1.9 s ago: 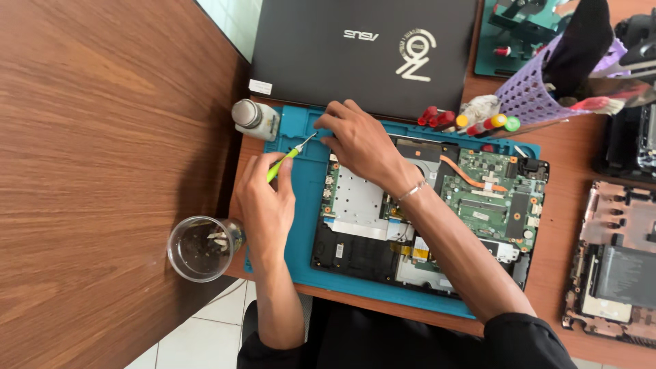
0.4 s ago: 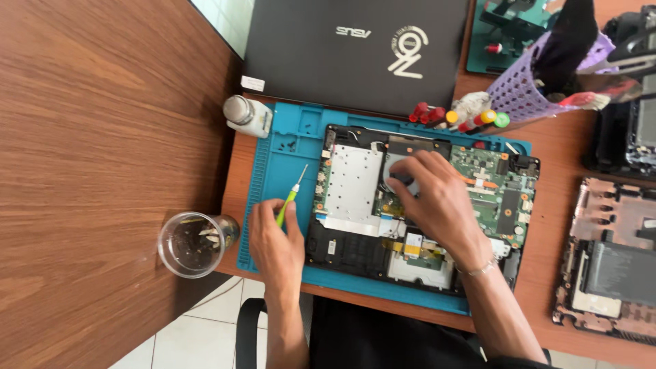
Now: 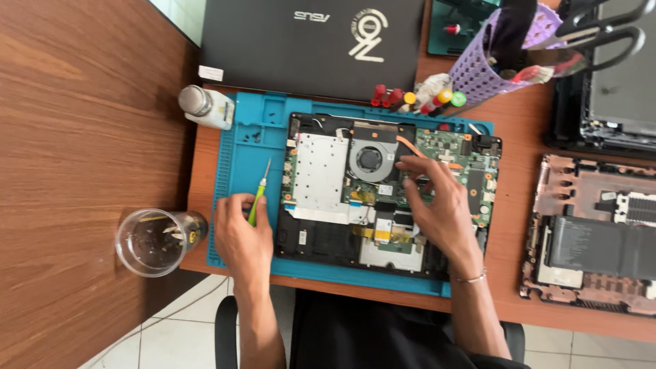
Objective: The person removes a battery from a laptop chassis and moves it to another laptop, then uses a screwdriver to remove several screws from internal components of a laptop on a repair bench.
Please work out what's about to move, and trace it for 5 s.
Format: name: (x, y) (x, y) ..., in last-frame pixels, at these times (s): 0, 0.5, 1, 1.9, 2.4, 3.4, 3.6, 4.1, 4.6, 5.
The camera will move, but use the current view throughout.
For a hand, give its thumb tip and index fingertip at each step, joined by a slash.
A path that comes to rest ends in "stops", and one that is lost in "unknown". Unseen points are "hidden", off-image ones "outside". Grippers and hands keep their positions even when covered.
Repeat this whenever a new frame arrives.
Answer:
lime green screwdriver: (259, 193) (262, 179) (248, 192) (248, 192) (248, 192) (248, 192) (248, 192) (247, 185) (243, 170) (347, 173)
left hand: (261, 199)/(251, 203) (285, 189)/(280, 180) (354, 177)/(351, 157) (350, 177)/(350, 158) (341, 176)/(350, 157) (346, 179)/(350, 158) (324, 180)/(326, 169) (247, 189)/(234, 172) (241, 178)/(234, 172) (337, 178)/(339, 165)
right hand: (406, 180)/(404, 158) (403, 193)/(406, 161) (403, 194)/(407, 160) (404, 194)/(409, 158) (407, 191)/(411, 158) (424, 192)/(427, 166) (429, 192)/(437, 170) (393, 198)/(396, 179) (459, 179)/(470, 156) (458, 181)/(463, 160)

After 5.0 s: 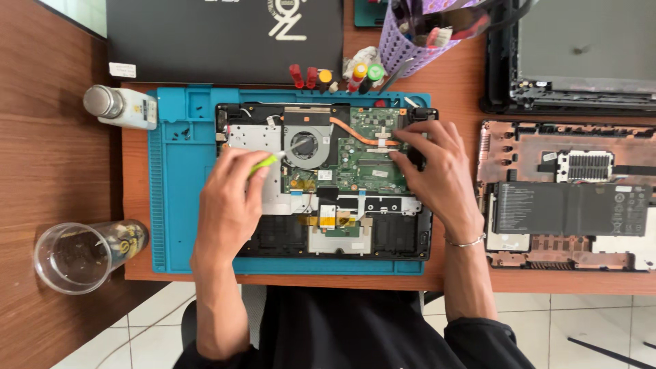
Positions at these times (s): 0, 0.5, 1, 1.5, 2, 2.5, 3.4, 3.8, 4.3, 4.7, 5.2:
lime green screwdriver: (271, 161) (355, 142) hidden hidden hidden hidden hidden (403, 121) hidden hidden hidden
left hand: (267, 167)/(267, 154) (347, 145)/(340, 144) (358, 145)/(354, 141) (353, 150)/(358, 144) (382, 141)/(388, 127) (369, 151)/(378, 134) (380, 148)/(384, 146) (372, 148)/(383, 127) (367, 155)/(377, 137) (374, 151)/(382, 141) (375, 143)/(376, 135)
right hand: (395, 155)/(396, 133) (392, 154)/(396, 136) (383, 150)/(385, 131) (382, 149)/(385, 131) (387, 151)/(392, 138) (392, 155)/(395, 137) stops

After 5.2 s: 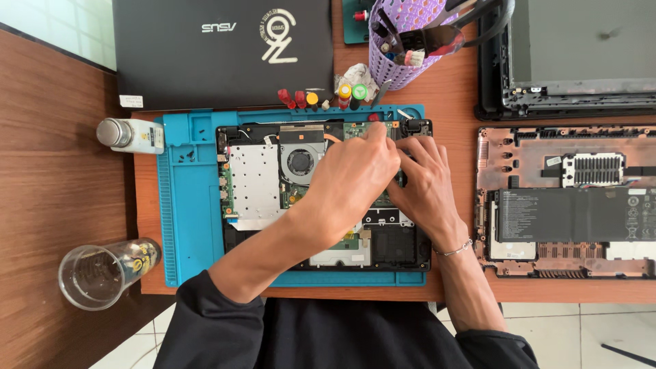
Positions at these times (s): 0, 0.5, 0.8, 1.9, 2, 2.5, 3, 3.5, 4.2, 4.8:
left hand: (367, 160)/(367, 152) (368, 163)/(368, 155) (360, 167)/(366, 154) (363, 168)/(368, 154) (360, 162)/(363, 156) (361, 161)/(362, 152) (360, 163)/(365, 154) (361, 165)/(366, 154) (352, 166)/(358, 159) (355, 168)/(363, 150)
right hand: (387, 174)/(387, 155) (387, 174)/(387, 154) (387, 172)/(388, 155) (388, 173)/(389, 159) (385, 172)/(387, 158) (384, 171)/(388, 157) (386, 171)/(387, 157) (384, 171)/(387, 158) (383, 170)/(383, 158) (380, 178)/(377, 170)

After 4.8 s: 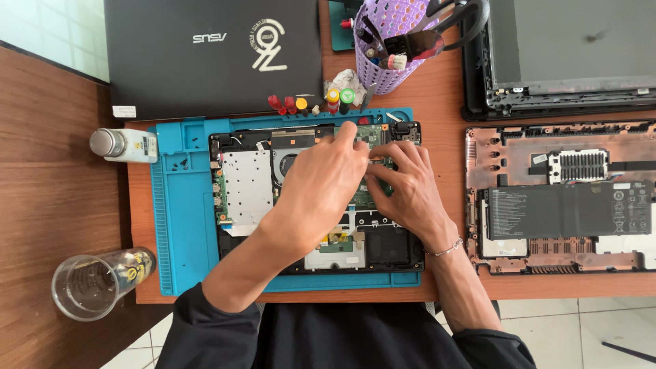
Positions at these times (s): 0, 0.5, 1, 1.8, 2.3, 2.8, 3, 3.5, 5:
lime green screwdriver: hidden hidden (333, 167) (204, 199) (168, 188) (170, 181) (170, 178) (169, 182) (285, 182)
left hand: (345, 170)/(351, 152) (335, 177)/(343, 159) (331, 168)/(325, 163) (204, 206)/(197, 197) (168, 195)/(163, 190) (170, 186)/(164, 184) (170, 185)/(165, 181) (168, 189)/(164, 185) (297, 182)/(284, 177)
right hand: (370, 179)/(367, 171) (368, 179)/(364, 170) (366, 175)/(359, 167) (262, 191)/(254, 171) (203, 160)/(193, 147) (204, 148)/(202, 146) (204, 151)/(200, 148) (208, 139)/(199, 139) (383, 177)/(382, 158)

